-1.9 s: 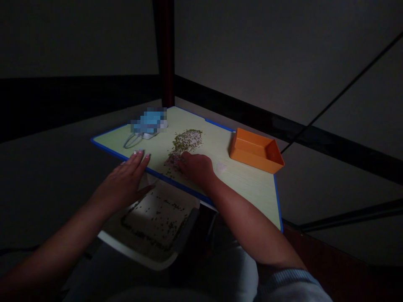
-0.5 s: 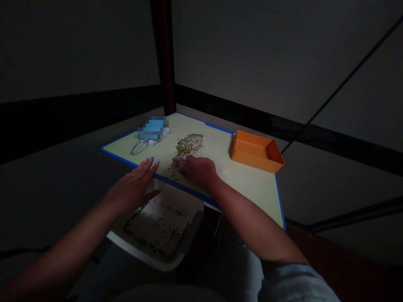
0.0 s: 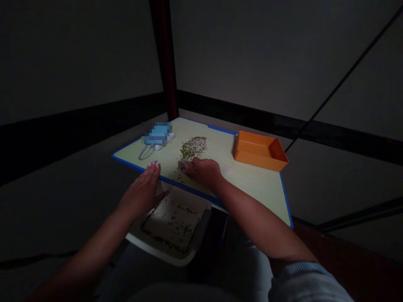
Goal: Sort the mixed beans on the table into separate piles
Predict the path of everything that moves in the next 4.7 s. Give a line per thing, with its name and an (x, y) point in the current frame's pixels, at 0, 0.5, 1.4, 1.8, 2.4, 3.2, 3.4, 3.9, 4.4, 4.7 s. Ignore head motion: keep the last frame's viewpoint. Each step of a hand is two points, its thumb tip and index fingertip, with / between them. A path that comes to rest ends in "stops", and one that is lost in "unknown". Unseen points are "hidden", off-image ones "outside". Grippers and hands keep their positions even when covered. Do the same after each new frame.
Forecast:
clear pink plastic protractor: (185, 168) (182, 168) (178, 172) stops
right hand: (190, 167)/(195, 166) (184, 166)/(190, 167) (181, 169)/(186, 167) (181, 171)/(186, 169) stops

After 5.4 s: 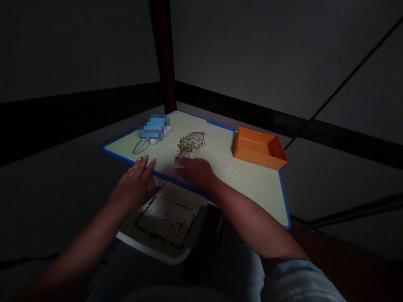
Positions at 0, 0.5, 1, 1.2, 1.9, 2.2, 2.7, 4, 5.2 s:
clear pink plastic protractor: (174, 171) (189, 161) (199, 160) (193, 163) (189, 166) (190, 165) (192, 164) (196, 169) (194, 164)
right hand: (176, 169)/(182, 167) (196, 156)/(196, 157) (205, 158)/(205, 159) (199, 158)/(200, 159) (194, 162)/(195, 163) (195, 162)/(196, 164) (198, 160)/(199, 161) (202, 165)/(201, 168) (198, 162)/(199, 163)

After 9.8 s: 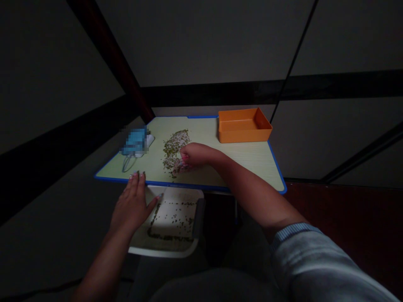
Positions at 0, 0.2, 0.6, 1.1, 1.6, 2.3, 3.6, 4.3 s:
clear pink plastic protractor: (181, 164) (183, 164) (181, 165) (178, 164) (178, 164) (179, 166) (180, 173) (182, 177)
right hand: (186, 161)/(187, 163) (189, 161)/(189, 163) (186, 161)/(186, 163) (183, 160)/(184, 160) (181, 160)/(182, 162) (183, 162)/(182, 164) (181, 167)/(185, 167) (181, 173)/(186, 169)

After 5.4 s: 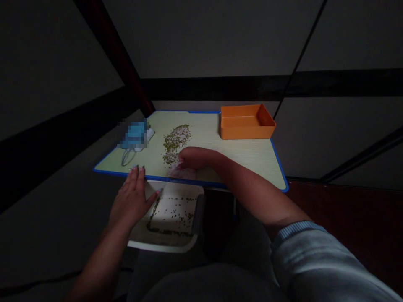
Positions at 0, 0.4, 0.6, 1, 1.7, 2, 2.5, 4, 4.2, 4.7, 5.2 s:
clear pink plastic protractor: (180, 172) (182, 158) (193, 153) (205, 156) (203, 162) (207, 157) (202, 160) (202, 155) (201, 155) (204, 153) (207, 149)
right hand: (178, 169)/(186, 169) (184, 155)/(189, 157) (193, 151)/(197, 152) (205, 153)/(205, 154) (201, 159)/(203, 160) (207, 154)/(209, 154) (202, 157)/(204, 157) (202, 153)/(206, 153) (199, 153)/(204, 151) (205, 150)/(207, 144) (207, 146)/(209, 141)

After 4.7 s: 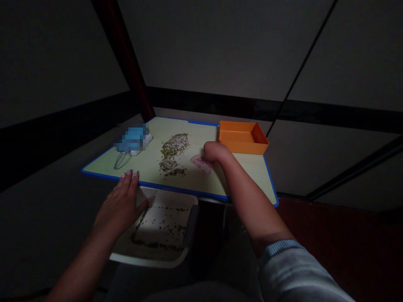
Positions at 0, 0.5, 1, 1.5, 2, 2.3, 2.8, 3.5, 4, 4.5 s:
clear pink plastic protractor: (201, 163) (204, 159) (192, 165) (196, 168) (200, 170) (202, 171) (202, 173) (202, 172) (200, 176) (207, 174)
right hand: (203, 160)/(205, 155) (205, 157)/(207, 152) (193, 163)/(195, 160) (200, 161)/(196, 164) (203, 165)/(199, 168) (205, 166)/(201, 169) (203, 170)/(202, 171) (202, 170)/(201, 171) (202, 174)/(202, 174) (204, 173)/(205, 173)

